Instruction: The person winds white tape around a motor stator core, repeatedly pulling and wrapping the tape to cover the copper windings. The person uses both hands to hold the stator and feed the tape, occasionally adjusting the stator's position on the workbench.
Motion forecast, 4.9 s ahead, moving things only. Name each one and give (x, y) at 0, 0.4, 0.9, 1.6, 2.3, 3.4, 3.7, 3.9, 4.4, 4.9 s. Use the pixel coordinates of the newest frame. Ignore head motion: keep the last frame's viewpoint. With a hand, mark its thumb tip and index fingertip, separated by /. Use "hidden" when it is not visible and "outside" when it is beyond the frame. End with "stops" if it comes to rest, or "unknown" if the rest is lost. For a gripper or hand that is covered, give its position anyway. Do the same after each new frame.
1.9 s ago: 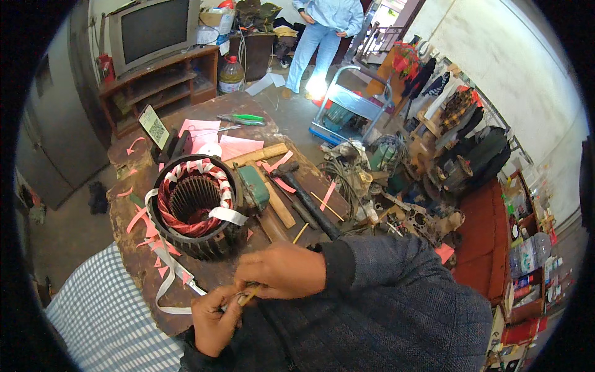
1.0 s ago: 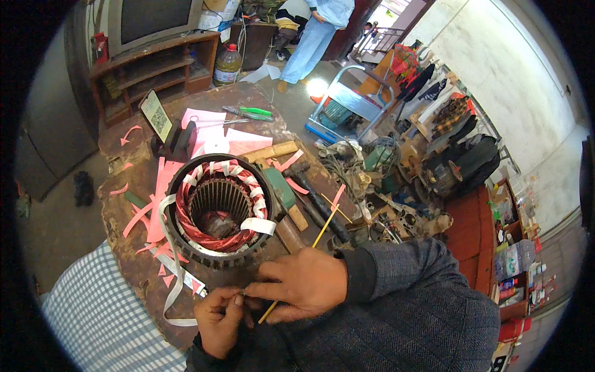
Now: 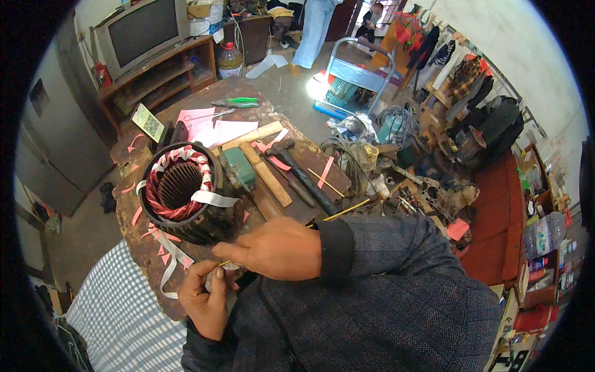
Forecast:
long white binding tape: (165, 279) (176, 275) (179, 271) (178, 269) (173, 274) (163, 276) (159, 274) (187, 241) (205, 226) (205, 228)
thin yellow lacing needle: (297, 231) (305, 231) (306, 236) (304, 236) (305, 230) hidden hidden hidden (274, 106) (272, 130)
left hand: (216, 268)/(217, 265) (216, 265)/(215, 262) (224, 266)/(221, 264) (221, 270)/(216, 264) (225, 267)/(222, 265) (217, 265)/(214, 263) (211, 258)/(209, 254) (194, 246)/(191, 241) (221, 256)/(209, 244) (229, 260)/(217, 245)
right hand: (247, 263)/(236, 253) (250, 262)/(232, 251) (257, 263)/(237, 255) (252, 267)/(235, 260) (254, 263)/(239, 254) (249, 258)/(220, 247) (245, 249)/(218, 244) (238, 232)/(205, 221) (176, 186)/(163, 181) (164, 136)/(144, 172)

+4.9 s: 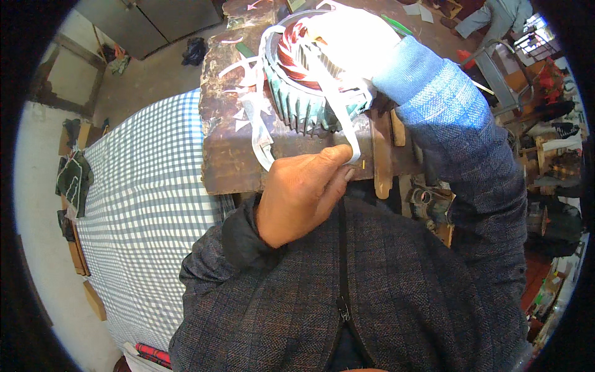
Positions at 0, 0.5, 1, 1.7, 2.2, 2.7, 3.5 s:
long white binding tape: (346, 126) (357, 126) (358, 121) (364, 122) (361, 114) (350, 110) (357, 107)
thin yellow lacing needle: (481, 86) hidden hidden hidden hidden (480, 70) (482, 94)
left hand: (345, 175)/(347, 152) (348, 166)/(350, 139) (344, 149)/(348, 124) (354, 150)/(360, 129) (350, 144)/(351, 126) (337, 143)/(337, 118) (351, 155)/(351, 118)
right hand: (344, 1)/(301, 21) (338, 4)/(297, 23) (328, 4)/(288, 24) (333, 4)/(295, 21) (311, 46)/(303, 17) (333, 39)/(324, 16) (328, 61)/(312, 37)

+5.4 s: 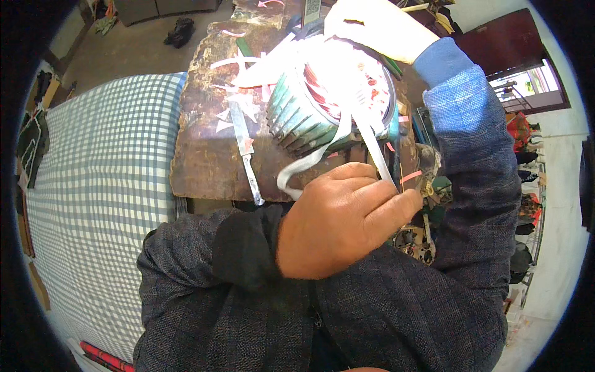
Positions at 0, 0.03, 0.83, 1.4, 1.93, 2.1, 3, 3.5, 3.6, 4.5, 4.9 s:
motor stator with copper windings: (327, 95) (328, 93) (337, 110) (354, 123) (339, 110) stops
long white binding tape: (372, 147) (374, 149) (312, 143) (279, 123) (212, 88) (179, 72) (291, 50) (398, 188) (403, 203) (381, 213) (370, 213)
thin yellow lacing needle: (409, 9) (358, 16) (353, 27) (349, 37) (309, 17) (304, 24) (347, 18) (347, 40) (364, 55) hidden hidden
left hand: (390, 223)/(410, 200) (392, 225)/(413, 202) (298, 48)/(293, 26) unknown
right hand: (336, 34)/(332, 31) (339, 25)/(335, 24) (354, 113)/(336, 83) (343, 105)/(329, 76) (314, 55)/(309, 55) (317, 58)/(313, 54) (331, 61)/(326, 41) (355, 94)/(329, 78) (373, 103)/(345, 87) (399, 192)/(393, 174) (390, 209)/(390, 196)

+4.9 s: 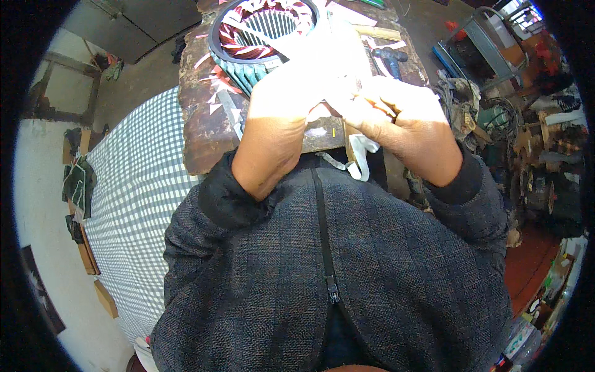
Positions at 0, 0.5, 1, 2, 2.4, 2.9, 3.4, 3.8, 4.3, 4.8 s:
motor stator with copper windings: (263, 42) (263, 42) (263, 42) (263, 42) (263, 42) (263, 42) (263, 42) (263, 42) (249, 30) (241, 34)
long white binding tape: (358, 144) (358, 92) (350, 101) (244, 61) (176, 56) (210, 17) (230, 2) (225, 21) (281, 58) (313, 69)
thin yellow lacing needle: hidden hidden hidden (268, 6) (267, 7) outside outside outside outside (260, 1)
left hand: (324, 93)/(329, 70) (365, 132)/(359, 125) (394, 183)/(393, 162) (177, 12)/(169, 7) (191, 13)/(203, 8) (174, 14)/(186, 15) (188, 22)/(197, 40) (216, 37)/(226, 36) (277, 88)/(273, 72) (270, 96)/(278, 83)
right hand: (365, 129)/(345, 110) (311, 63)/(282, 46) (354, 110)/(324, 61) (280, 5)/outside (256, 7)/(252, 1) (229, 5)/(237, 1) outside outside outside outside

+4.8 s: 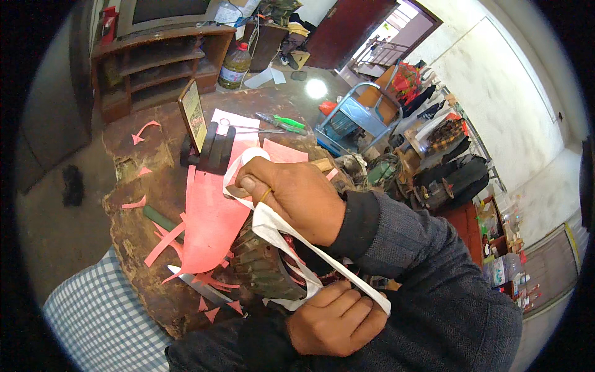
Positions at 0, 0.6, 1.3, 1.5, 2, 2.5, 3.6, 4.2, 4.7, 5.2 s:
motor stator with copper windings: (277, 259) (275, 261) (272, 259) (273, 259) (272, 261) (273, 261) (294, 262) (246, 253) (309, 255) (309, 255)
long white binding tape: (321, 254) (331, 261) (331, 263) (332, 263) (329, 265) (327, 268) (285, 278) (461, 354) (418, 317) (392, 297)
thin yellow lacing needle: (266, 194) (273, 199) (272, 202) (271, 202) (270, 204) (267, 205) (227, 196) (187, 172) (346, 287) (392, 280)
left hand: (373, 313)/(379, 303) (377, 319)/(380, 309) (377, 322)/(381, 311) (376, 323)/(380, 312) (374, 322)/(377, 313) (376, 322)/(381, 311) (362, 329)/(372, 321) (455, 338)/(459, 325) (462, 318)/(470, 308) (434, 315)/(439, 296)
right hand: (248, 182)/(249, 184) (247, 184)/(244, 184) (245, 189)/(246, 186) (244, 190)/(246, 186) (246, 189)/(243, 188) (246, 189)/(243, 188) (233, 192)/(237, 185) (217, 188)/(215, 182) (358, 311)/(351, 295) (404, 305)/(387, 294)

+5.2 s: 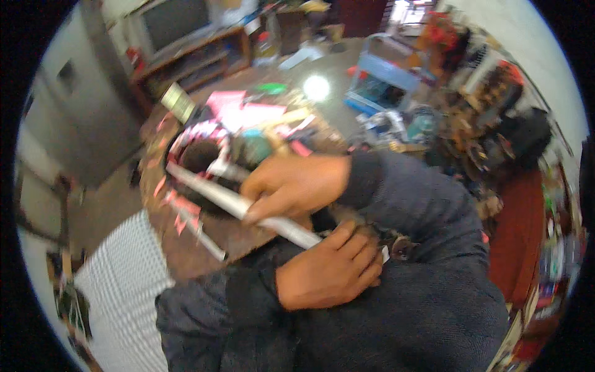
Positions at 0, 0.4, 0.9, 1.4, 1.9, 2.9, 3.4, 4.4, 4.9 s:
long white binding tape: (232, 203) (267, 214) (187, 246) (169, 267) (168, 266) (186, 263) (178, 240) (179, 239) (181, 231)
thin yellow lacing needle: (248, 191) (304, 202) (367, 214) (357, 205) (342, 207) (312, 209) (260, 231) (267, 214) (270, 201)
left hand: (368, 284)/(379, 256) (239, 216)/(248, 206) (112, 236)/(117, 208) (69, 267)/(68, 231) (83, 267)/(81, 242) (119, 257)/(119, 246) (234, 261)/(223, 231) (211, 244)/(229, 243) (216, 234)/(226, 235)
right hand: (251, 221)/(259, 212) (333, 250)/(330, 244) (341, 249)/(339, 246) (334, 240)/(334, 237) (327, 227)/(327, 224) (306, 221)/(301, 214) (243, 262)/(233, 249) (245, 244)/(231, 236) (236, 246)/(241, 226)

